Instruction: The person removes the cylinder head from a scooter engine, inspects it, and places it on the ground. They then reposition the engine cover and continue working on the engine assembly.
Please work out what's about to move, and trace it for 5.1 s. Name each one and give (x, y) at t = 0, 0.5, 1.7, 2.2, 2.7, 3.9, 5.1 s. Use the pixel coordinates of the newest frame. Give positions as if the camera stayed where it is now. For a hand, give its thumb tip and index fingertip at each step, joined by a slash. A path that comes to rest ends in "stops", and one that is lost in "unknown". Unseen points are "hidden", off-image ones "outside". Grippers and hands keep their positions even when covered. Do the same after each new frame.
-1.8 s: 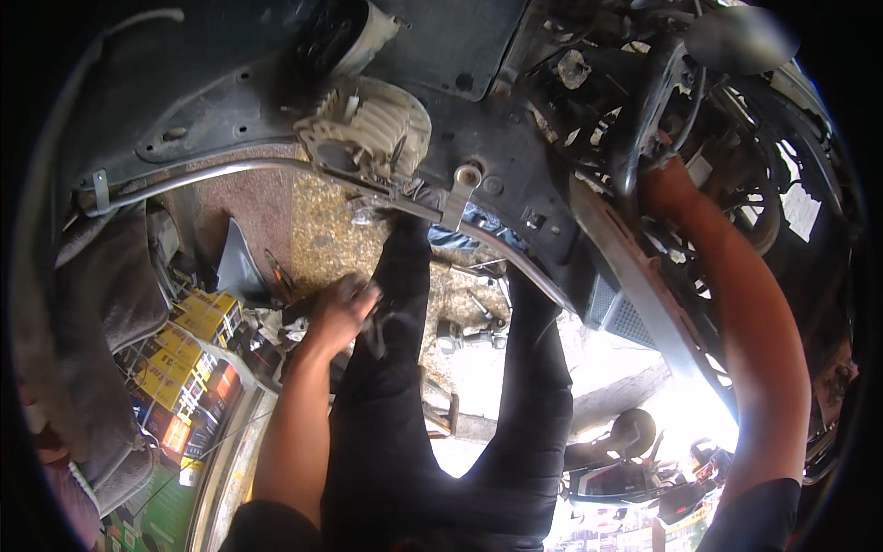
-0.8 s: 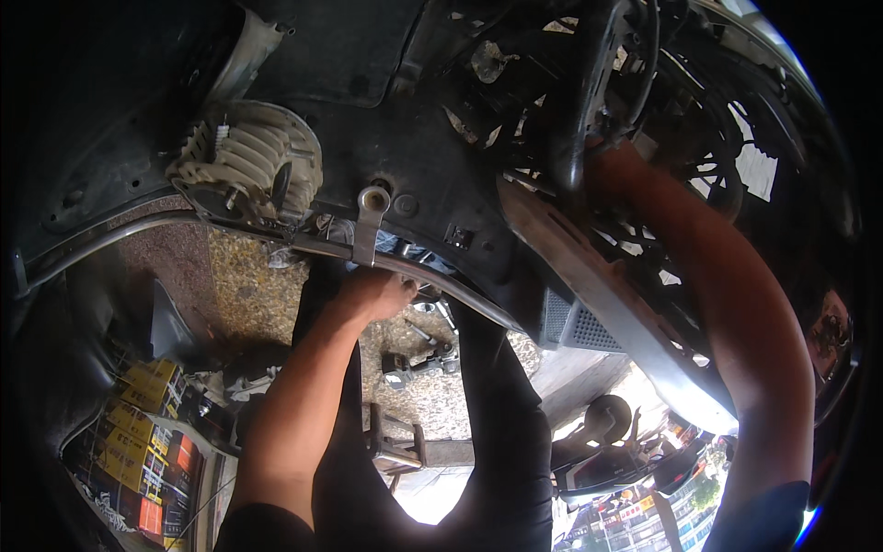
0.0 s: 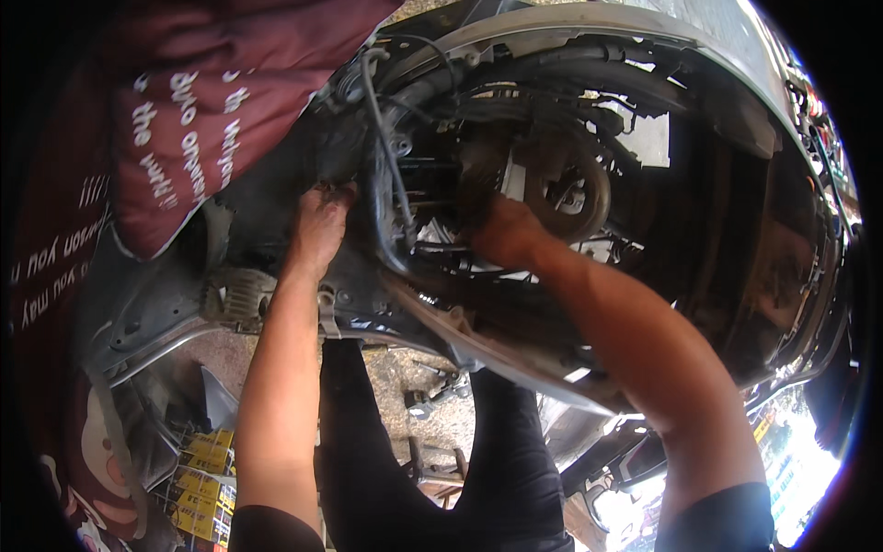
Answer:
finned metal engine cylinder block: (480, 179) (475, 185) (465, 188) (461, 183) (461, 182) (455, 176) (444, 182)
left hand: (347, 185)/(357, 186) (418, 149)/(415, 131) (424, 126)/(417, 120) (407, 160)/(410, 157) (400, 166)/(404, 160) (394, 186)/(408, 169) (374, 190)/(379, 173)
right hand: (468, 231)/(474, 222) (466, 230)/(491, 220) (460, 238)/(483, 217) (459, 234)/(482, 215) (465, 213)/(496, 203) (454, 194)/(476, 182) (428, 214)/(467, 191)

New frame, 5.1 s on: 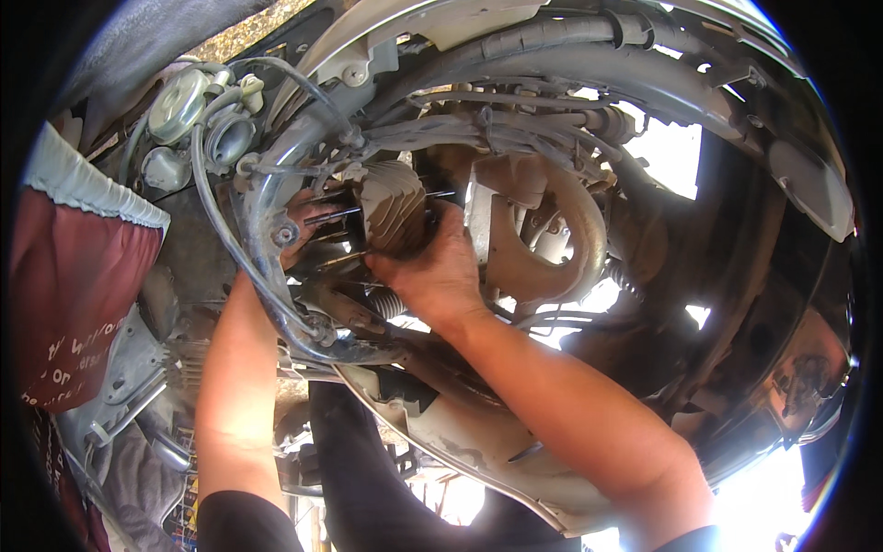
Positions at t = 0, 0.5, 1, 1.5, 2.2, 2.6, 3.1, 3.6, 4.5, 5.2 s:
finned metal engine cylinder block: (393, 210) (389, 220) (382, 219) (375, 221) (369, 223) (369, 223) (370, 221) (369, 219) (373, 223) (381, 225)
left hand: (321, 216)/(328, 191) (323, 210)/(335, 197) (326, 213)/(333, 192) (317, 214)/(325, 205) (325, 218)/(323, 193) (330, 217)/(335, 197) (293, 184)/(309, 178) (290, 158)/(320, 161) (310, 170)/(330, 171) (342, 141)/(357, 142)
right hand: (374, 256)/(425, 215) (374, 283)/(413, 258) (373, 291)/(400, 264) (364, 294)/(397, 272) (359, 297)/(390, 271) (353, 293)/(395, 269) (372, 241)/(404, 207) (369, 279)/(399, 237) (358, 299)/(408, 243) (368, 297)/(408, 241)

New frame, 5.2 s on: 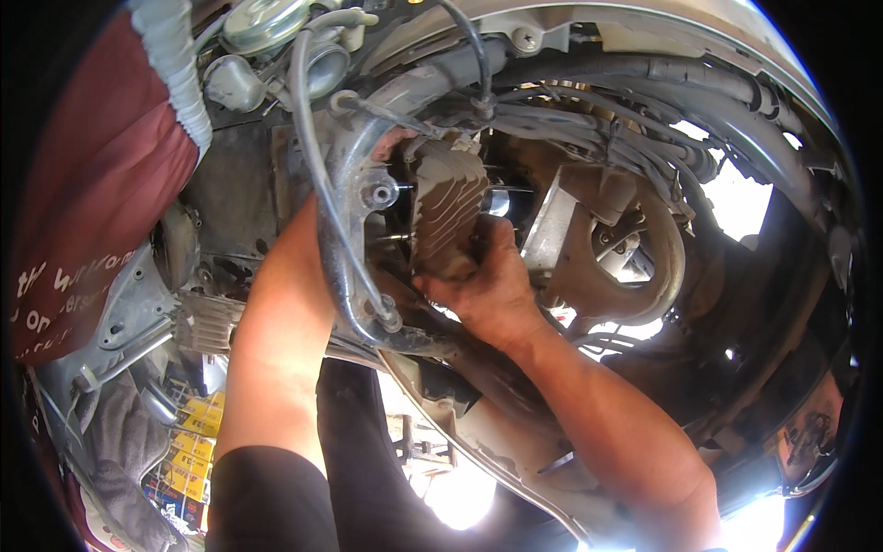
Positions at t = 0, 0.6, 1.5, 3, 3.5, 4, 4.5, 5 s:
finned metal engine cylinder block: (447, 207) (450, 201) (443, 205) (374, 208) (366, 203) (362, 201) (369, 203) (370, 206)
left hand: (416, 112)/(427, 117) (388, 186)/(389, 182) (405, 138)/(399, 118) (364, 214)/(351, 172) (368, 208)/(345, 165) (367, 221)/(324, 181) (375, 218)/(332, 174) (375, 216)/(332, 172)
right hand: (421, 281)/(471, 230) (419, 269)/(470, 224) (414, 278)/(469, 226) (382, 290)/(391, 232) (383, 281)/(386, 234) (411, 229)/(413, 180) (402, 226)/(399, 181) (427, 231)/(430, 195)

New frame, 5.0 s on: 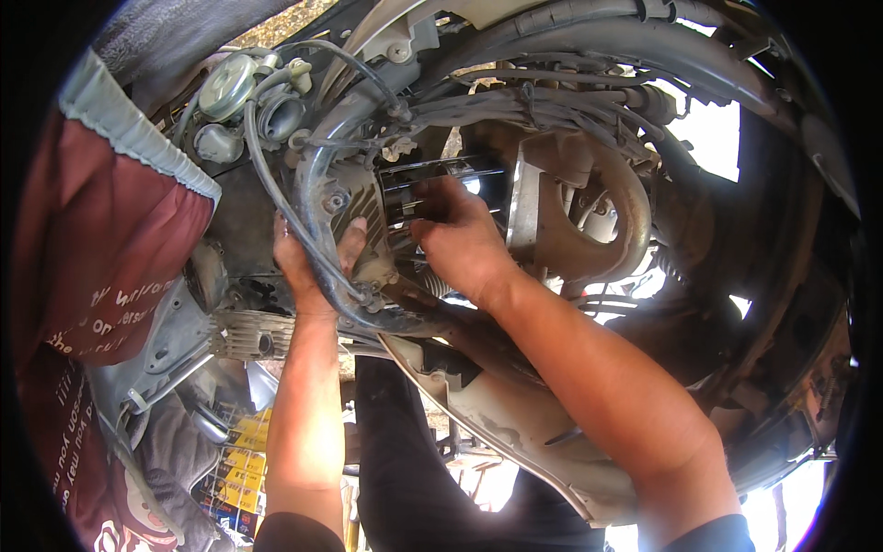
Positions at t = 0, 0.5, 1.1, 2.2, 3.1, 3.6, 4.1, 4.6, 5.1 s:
left hand: (361, 221)/(319, 192) (355, 225)/(314, 196) (357, 222)/(319, 196) (343, 228)/(302, 202) (352, 225)/(311, 202) (353, 222)/(315, 201) (352, 222)/(312, 199) (347, 227)/(307, 199) (349, 227)/(304, 199)
right hand: (410, 227)/(410, 195) (384, 235)/(377, 185) (390, 227)/(378, 195) (391, 170)/(390, 170) (397, 190)/(402, 183) (392, 190)/(392, 181) (387, 194)/(376, 183) (378, 195)/(372, 184) (382, 163)/(387, 158)

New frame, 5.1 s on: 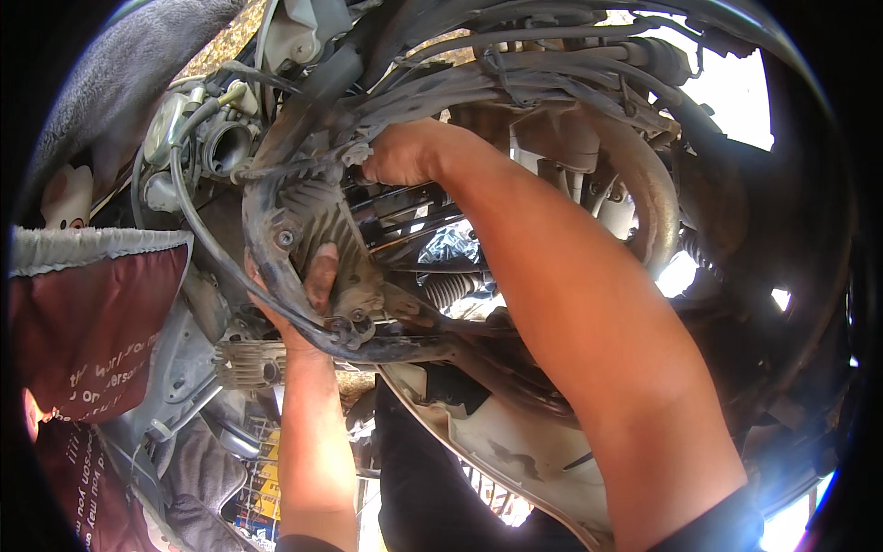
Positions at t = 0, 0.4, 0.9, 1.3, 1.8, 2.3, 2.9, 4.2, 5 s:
finned metal engine cylinder block: (322, 230) (324, 233) (331, 232) (333, 229) (341, 241) (321, 265) (317, 237) (326, 235) (316, 230)
left hand: (331, 248)/(281, 224) (332, 247)/(282, 228) (336, 243)/(289, 225) (339, 241)/(290, 225) (340, 230)/(301, 219) (309, 232)/(299, 206) (327, 231)/(304, 208) (360, 235)/(317, 219) (337, 218)/(296, 206)
right hand: (361, 171)/(369, 164) (352, 180)/(355, 166) (368, 189)/(373, 178) (361, 205)/(355, 193) (410, 256)/(396, 230) (401, 250)/(387, 230) (514, 228)/(518, 218) (427, 237)/(448, 234) (417, 226)/(448, 222)

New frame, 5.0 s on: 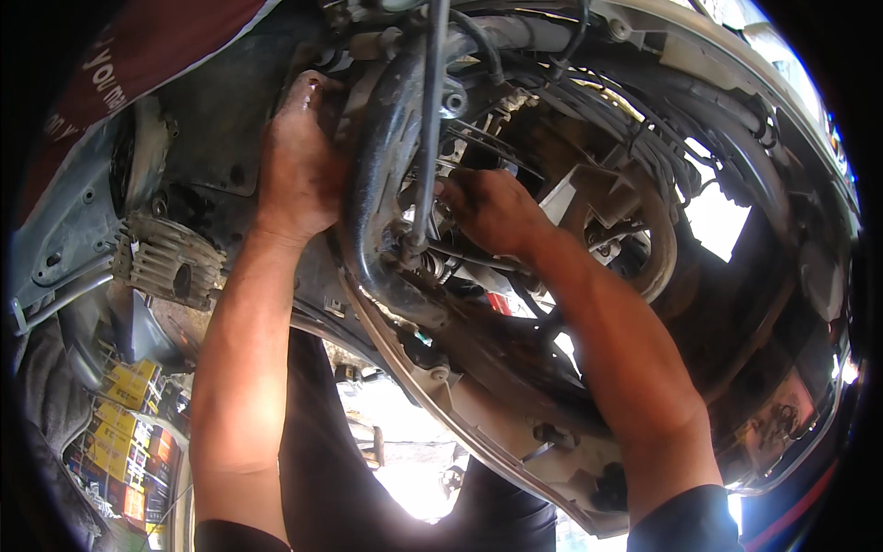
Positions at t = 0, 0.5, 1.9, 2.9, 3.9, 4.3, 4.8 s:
finned metal engine cylinder block: (356, 131) (388, 150) (386, 145) (383, 134) stops
left hand: (390, 134)/(353, 95) (381, 143)/(353, 94) (390, 146)/(358, 94) (375, 142)/(355, 92) (377, 147)/(352, 97) stops
right hand: (432, 188)/(449, 201) (429, 184)/(439, 197) (428, 136)/(433, 176) (428, 184)/(429, 177) (439, 117)/(428, 123) (425, 114)/(436, 121) (429, 131)/(434, 123)

